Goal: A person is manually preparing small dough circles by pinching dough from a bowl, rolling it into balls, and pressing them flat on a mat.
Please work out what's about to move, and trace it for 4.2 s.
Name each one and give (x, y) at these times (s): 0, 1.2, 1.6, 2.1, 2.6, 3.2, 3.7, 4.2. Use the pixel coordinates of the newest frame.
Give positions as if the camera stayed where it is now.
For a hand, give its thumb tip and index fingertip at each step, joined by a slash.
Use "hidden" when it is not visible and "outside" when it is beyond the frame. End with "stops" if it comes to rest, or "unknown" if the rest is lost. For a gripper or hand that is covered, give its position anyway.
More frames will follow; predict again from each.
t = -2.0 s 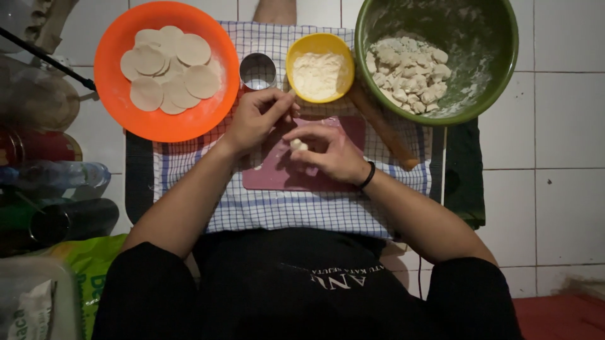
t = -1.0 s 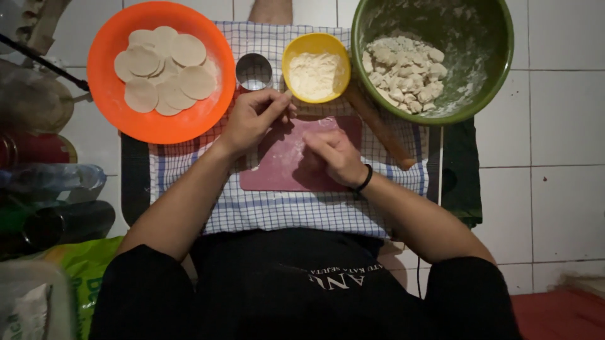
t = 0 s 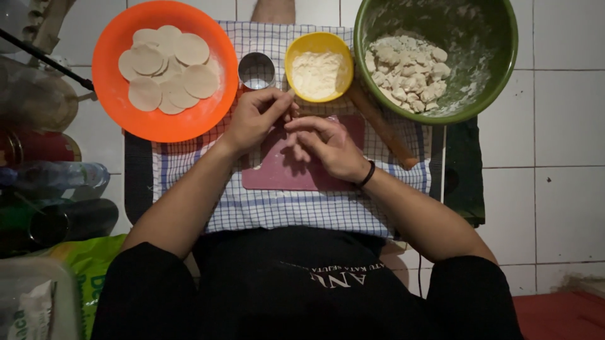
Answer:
small piece of white dough: (314, 130) hidden hidden hidden (307, 137) hidden hidden (298, 142)
right hand: (300, 132)/(286, 128) (302, 133)/(290, 130) (302, 134)/(286, 132) (312, 131)/(322, 168) (297, 144)/(291, 139) (305, 137)/(291, 140) (305, 142)/(316, 169) (293, 156)/(289, 140)

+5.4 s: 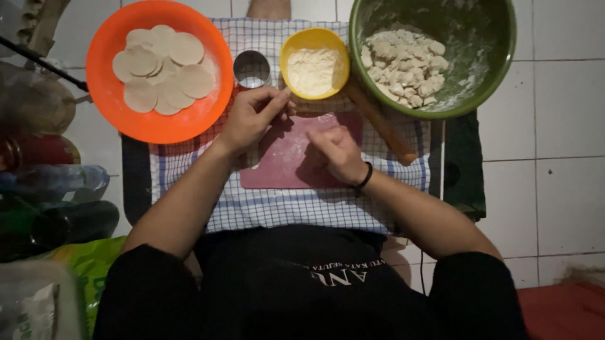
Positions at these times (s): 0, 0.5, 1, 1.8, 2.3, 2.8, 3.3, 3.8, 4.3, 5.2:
small piece of white dough: hidden (297, 144) (304, 129) (304, 139) (304, 146) (297, 141) (309, 137) (306, 140) (311, 133) (304, 128)
left hand: (287, 92)/(292, 106) (286, 94)/(291, 107) (288, 95)/(294, 105) (289, 93)/(291, 108) (296, 96)/(299, 110) (297, 100)/(302, 110) (296, 99)/(300, 111) (299, 99)/(302, 111) (301, 103)/(304, 115) (294, 102)/(303, 113)
right hand: (311, 132)/(322, 166) (289, 153)/(284, 136) (302, 133)/(291, 105) (303, 135)/(294, 144) (301, 145)/(291, 154) (303, 140)/(280, 124) (301, 139)/(296, 147) (304, 138)/(299, 148) (302, 143)/(297, 132) (303, 148)/(287, 112)

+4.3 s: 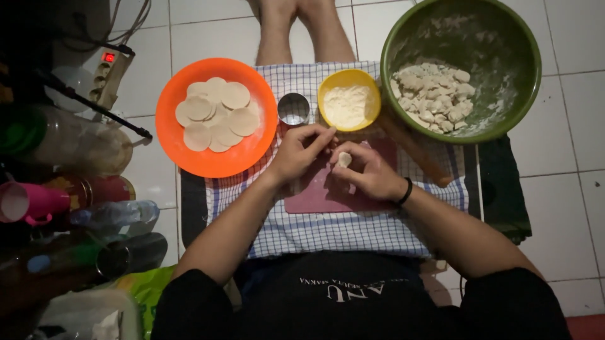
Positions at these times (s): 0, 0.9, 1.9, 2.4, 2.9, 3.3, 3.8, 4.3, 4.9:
small piece of white dough: (344, 160) (337, 155) (324, 133) (325, 146) (335, 160) (333, 164) (336, 168) stops
left hand: (333, 133)/(336, 143) (327, 133)/(336, 142) (326, 135)/(330, 129) (327, 152)/(328, 139) (338, 172)/(342, 157) (340, 176)/(346, 152) (329, 143)/(340, 145) (331, 138)/(342, 121) (334, 138)/(345, 133)
right hand: (336, 170)/(331, 160) (338, 174)/(321, 143) (347, 145)/(331, 125) (345, 151)/(344, 166) (332, 169)/(321, 162) (334, 163)/(324, 161) (331, 175)/(322, 162) (331, 183)/(327, 173) (334, 169)/(326, 175)

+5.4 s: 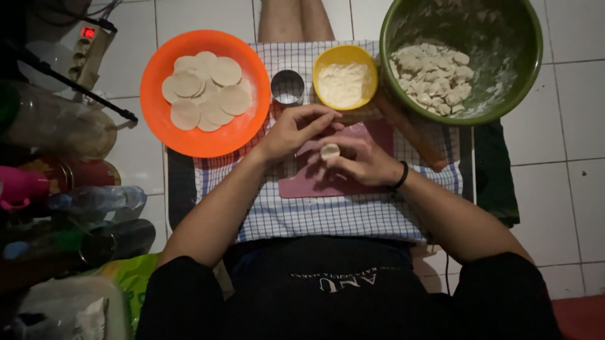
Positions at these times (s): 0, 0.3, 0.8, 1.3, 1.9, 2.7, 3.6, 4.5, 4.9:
right hand: (323, 157)/(310, 139) (330, 155)/(322, 162) (325, 164)/(314, 157) (330, 163)/(316, 145) (322, 163)/(314, 145) (320, 167)/(315, 143) (325, 166)/(316, 163) (329, 161)/(319, 156) (327, 161)/(319, 157)

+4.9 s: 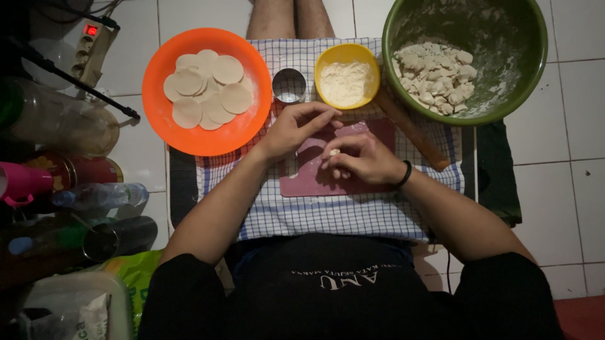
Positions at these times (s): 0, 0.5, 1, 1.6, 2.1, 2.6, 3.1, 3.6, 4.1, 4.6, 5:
right hand: (328, 159)/(321, 156) (325, 162)/(315, 138) (331, 153)/(324, 158) (320, 163)/(314, 156) (329, 157)/(318, 160) (326, 158)/(313, 151) (326, 171)/(318, 157) (322, 164)/(316, 159) (321, 164)/(317, 139) (328, 158)/(320, 157) (325, 166)/(318, 154)

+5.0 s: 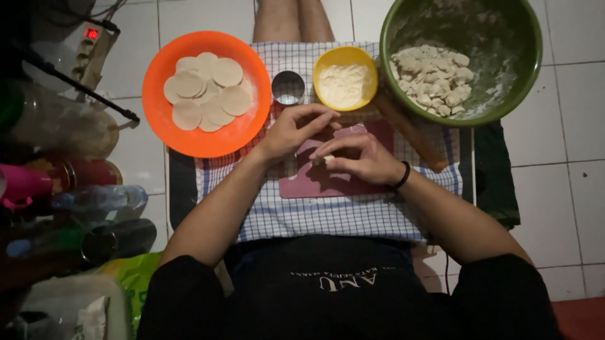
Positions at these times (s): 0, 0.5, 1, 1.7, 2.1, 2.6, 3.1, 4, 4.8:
small piece of white dough: (328, 159) (327, 161) (328, 158) (329, 152) (330, 152) (330, 154) (333, 152) (333, 152) (339, 150)
left hand: (329, 117)/(339, 114) (330, 114)/(340, 112) (328, 115)/(338, 113) (329, 115)/(339, 113) (329, 114)/(340, 114) (329, 115)/(341, 113) (329, 116)/(339, 112) (326, 113)/(342, 114) (339, 162)/(345, 153)
right hand: (325, 166)/(318, 155) (326, 167)/(315, 150) (326, 157)/(319, 158) (322, 159)/(313, 149) (322, 158)/(315, 150) (325, 162)/(316, 149) (329, 170)/(325, 145) (327, 161)/(321, 143) (339, 113)/(339, 66)

